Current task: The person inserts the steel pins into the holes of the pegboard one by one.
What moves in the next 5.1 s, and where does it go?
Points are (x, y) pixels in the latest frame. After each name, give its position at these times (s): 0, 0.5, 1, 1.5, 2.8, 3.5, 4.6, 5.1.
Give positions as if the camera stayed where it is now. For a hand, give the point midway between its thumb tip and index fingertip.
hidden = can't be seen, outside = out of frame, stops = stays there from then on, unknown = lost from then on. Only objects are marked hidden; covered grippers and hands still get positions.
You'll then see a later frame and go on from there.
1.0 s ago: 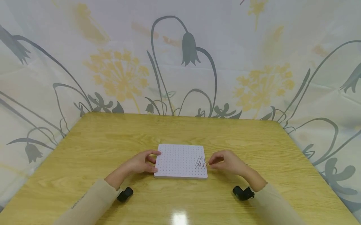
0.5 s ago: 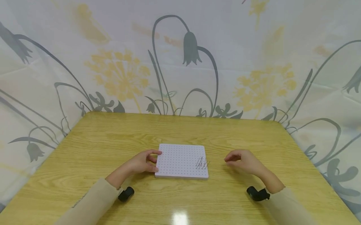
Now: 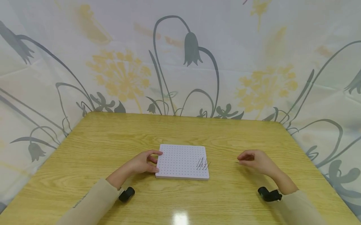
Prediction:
thin steel pin: (240, 163) (240, 163) (241, 164) (241, 165) (230, 160) (215, 168) (207, 170) (207, 169)
right hand: (239, 160) (243, 163) (242, 165) (243, 164) (231, 156) (218, 165) (209, 170) (217, 167)

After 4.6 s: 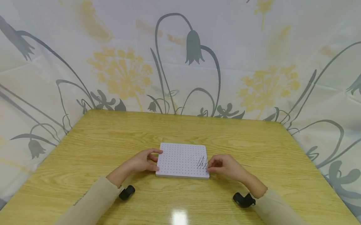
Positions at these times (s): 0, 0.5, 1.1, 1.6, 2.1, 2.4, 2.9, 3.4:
thin steel pin: (244, 164) (244, 164) (244, 164) (244, 164) (244, 164) (242, 165) (241, 160) (227, 165)
right hand: (209, 169) (217, 166) (230, 163) (240, 162) (243, 164) (242, 166) (241, 160) (228, 164)

